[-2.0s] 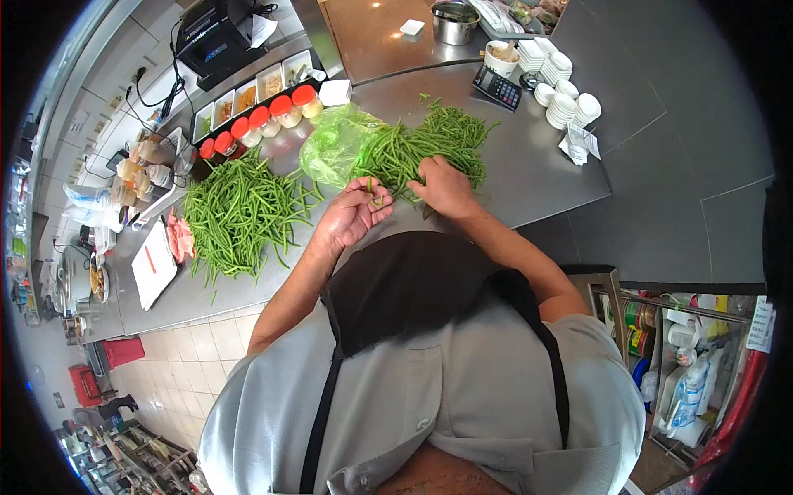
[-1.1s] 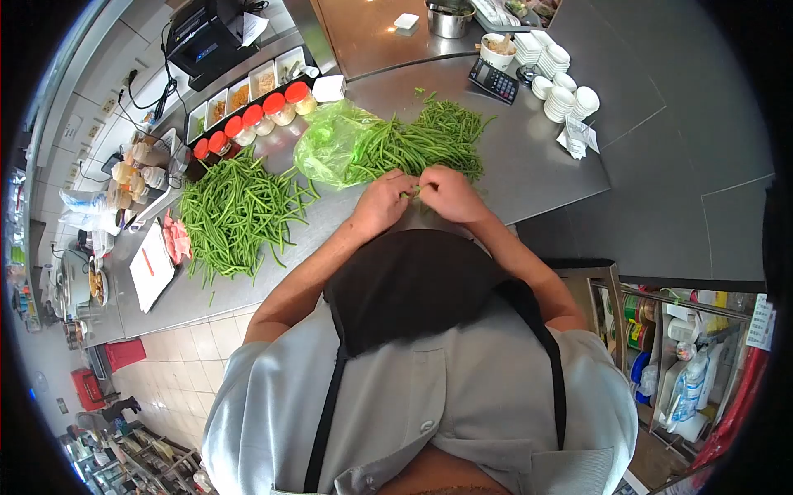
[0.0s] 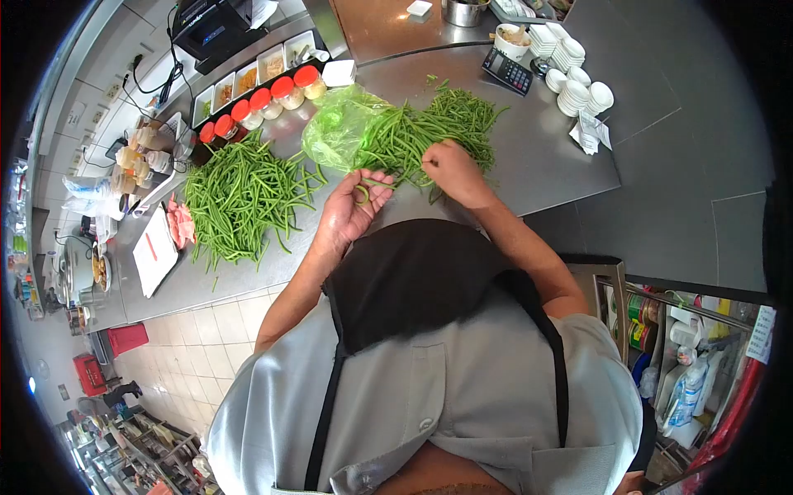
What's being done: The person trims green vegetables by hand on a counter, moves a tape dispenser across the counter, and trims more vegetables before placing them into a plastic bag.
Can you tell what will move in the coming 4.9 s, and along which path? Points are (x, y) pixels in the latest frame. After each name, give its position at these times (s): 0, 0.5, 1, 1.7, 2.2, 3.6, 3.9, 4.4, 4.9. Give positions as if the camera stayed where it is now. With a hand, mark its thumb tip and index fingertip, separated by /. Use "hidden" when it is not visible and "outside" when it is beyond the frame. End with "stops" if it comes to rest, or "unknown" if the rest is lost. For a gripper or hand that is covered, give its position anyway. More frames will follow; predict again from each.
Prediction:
green bean: hidden (421, 166) (419, 179) (402, 170) hidden hidden hidden hidden hidden
small bunch of green beans: hidden hidden hidden hidden hidden (425, 157) (423, 162) (388, 149) (405, 167)
left hand: (358, 171)/(371, 172) (397, 174)/(397, 168) (412, 185)/(417, 174) (386, 158)/(398, 160) (303, 165)/(295, 144) (422, 165)/(422, 160) (422, 165)/(418, 162) (373, 137)/(378, 139) (386, 152)/(391, 155)
right hand: (426, 164)/(431, 157) (429, 163)/(434, 162) (429, 182)/(428, 177) (416, 176)/(416, 176) (433, 169)/(436, 170) (429, 162)/(435, 160) (431, 161)/(435, 159) (440, 160)/(441, 158) (422, 185)/(424, 184)

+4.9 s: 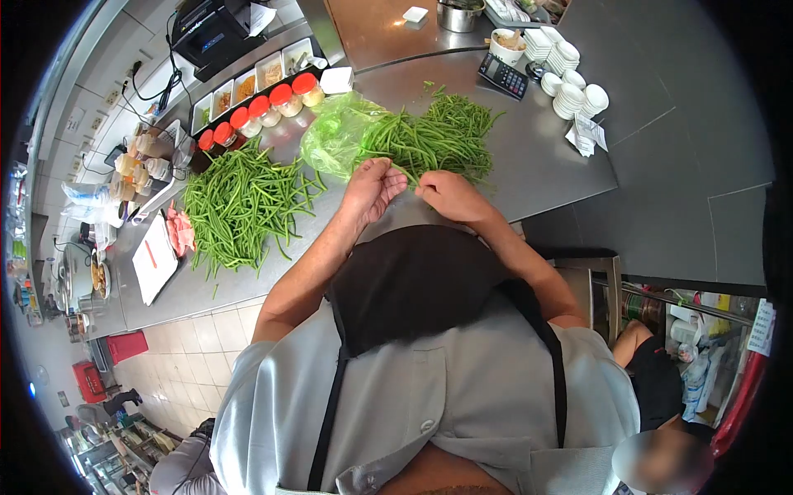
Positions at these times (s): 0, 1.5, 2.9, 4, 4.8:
small bunch of green beans: (404, 173) (415, 174) (381, 204) (395, 166) (401, 176)
left hand: (385, 159)/(389, 161) (408, 179)/(407, 173) (374, 178)/(382, 181) (383, 151)/(394, 156) (388, 165)/(397, 168)
right hand: (421, 190)/(422, 190) (428, 176)/(429, 173) (432, 162)/(434, 160) (436, 163)/(436, 159) (422, 180)/(421, 179)

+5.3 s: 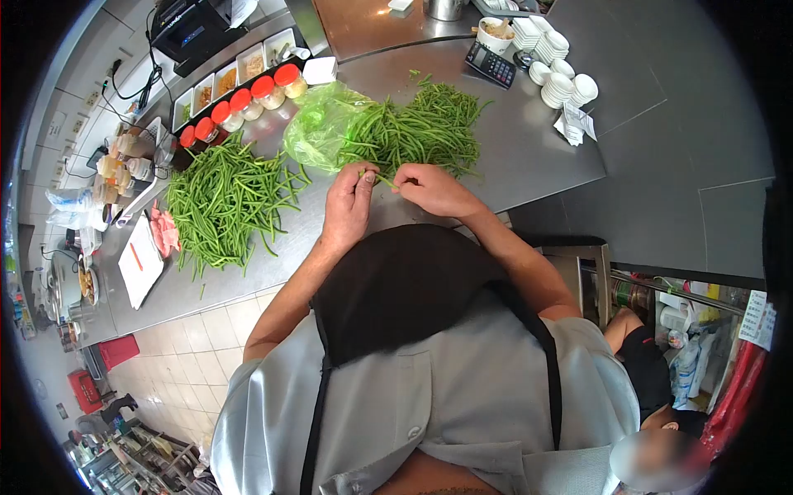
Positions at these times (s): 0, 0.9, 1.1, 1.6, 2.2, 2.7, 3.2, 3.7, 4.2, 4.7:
green bean: hidden (488, 103) (480, 117) (440, 140) (446, 161) (421, 155) (416, 175) hidden hidden hidden
left hand: (371, 174)/(374, 170) (224, 167)/(204, 159) (285, 176)/(270, 164) (444, 151)/(440, 131) (441, 164)/(442, 155) (394, 140)/(406, 139) (386, 159)/(400, 161) (343, 147)/(345, 134) (387, 152)/(387, 146) (401, 179)/(400, 172)
right hand: (397, 190)/(398, 188) (496, 104)/(493, 95) (495, 112)/(493, 105) (459, 137)/(454, 129) (452, 160)/(448, 159) (444, 164)/(439, 167) (450, 149)/(445, 150) (451, 168)/(448, 158) (443, 150)/(439, 144) (416, 162)/(419, 161)

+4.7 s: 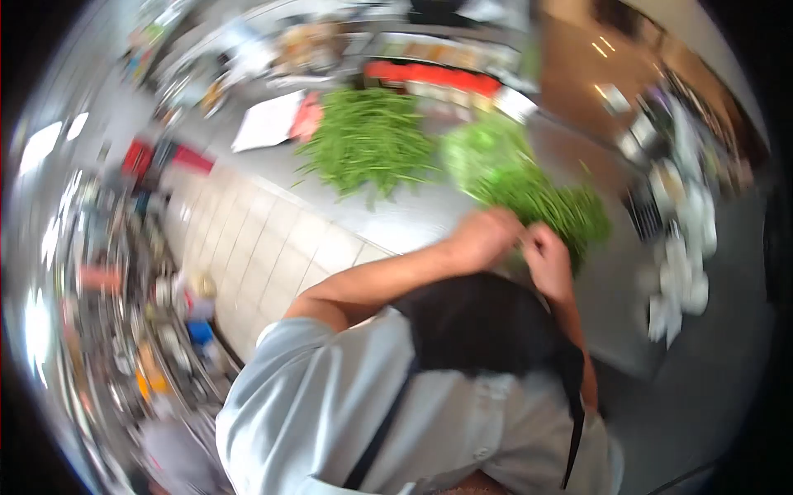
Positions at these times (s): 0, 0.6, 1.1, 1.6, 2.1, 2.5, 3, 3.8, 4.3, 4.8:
handful of green beans: hidden (495, 227) (511, 207) (491, 207) (532, 229) (530, 234) (546, 241) (538, 249) (527, 228) (530, 231)
left hand: (505, 245)/(508, 239) (485, 212)/(489, 213) (503, 229)/(501, 231) (494, 219)/(499, 222) (520, 239)/(523, 230) (523, 243)/(528, 228) (544, 245)/(546, 241) (537, 254)/(538, 247) (521, 203)/(521, 207) (521, 208)/(524, 211)
right hand: (526, 243)/(529, 243) (505, 239)/(502, 245) (526, 193)/(529, 187) (545, 217)/(545, 207) (539, 241)/(538, 214) (550, 243)/(552, 234) (549, 249)/(552, 243) (546, 254)/(550, 249) (542, 254)/(537, 250) (540, 258)/(538, 258)

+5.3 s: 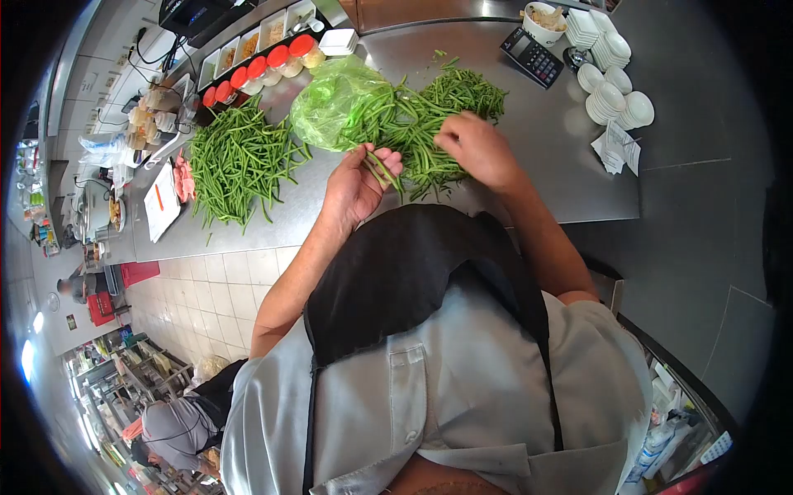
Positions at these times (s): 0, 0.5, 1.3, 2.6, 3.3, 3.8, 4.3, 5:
handful of green beans: (382, 171) (400, 137) (401, 146) (396, 179) (432, 159) (393, 141) stops
left hand: (360, 144)/(373, 146) (404, 150)/(402, 133) (390, 138)/(401, 138) (404, 163)/(411, 167) (429, 163)/(431, 152) (393, 132)/(400, 136) (384, 132)/(392, 133) (397, 141)/(405, 140)
right hand: (443, 140)/(447, 137) (428, 133)/(434, 129) (431, 150)/(432, 146) (477, 135)/(481, 131) (460, 160)/(458, 155) (447, 144)/(446, 140) (432, 161)/(431, 162) (436, 163)/(436, 164)

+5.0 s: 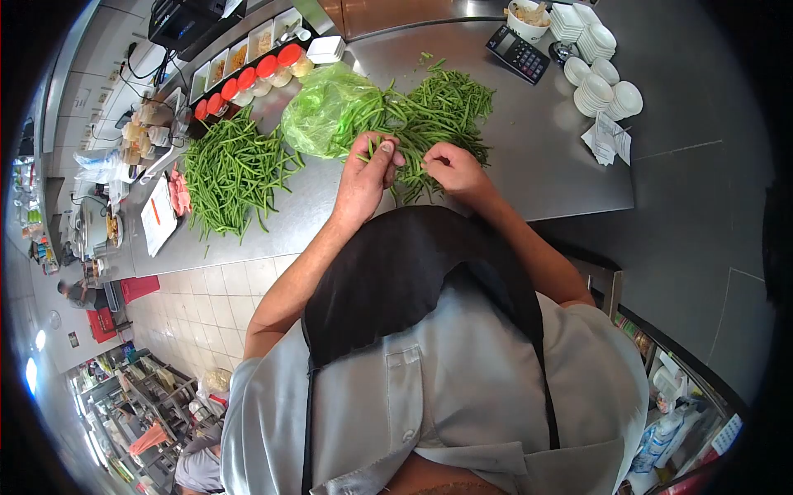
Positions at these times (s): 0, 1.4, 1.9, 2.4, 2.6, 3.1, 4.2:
handful of green beans: (379, 150) (381, 148) (390, 156) (374, 143) (366, 143) (375, 152) (306, 156)
left hand: (387, 144)/(394, 143) (397, 147)/(402, 147) (399, 163)/(400, 167) (390, 144)/(391, 144) (373, 136)/(376, 137) (381, 143)/(386, 143) (293, 142)/(300, 141)
right hand: (427, 164)/(427, 165) (410, 164)/(412, 162) (414, 154)/(416, 150) (419, 143)/(420, 154) (411, 156)/(408, 156) (411, 159)/(413, 159) (421, 173)/(424, 163)

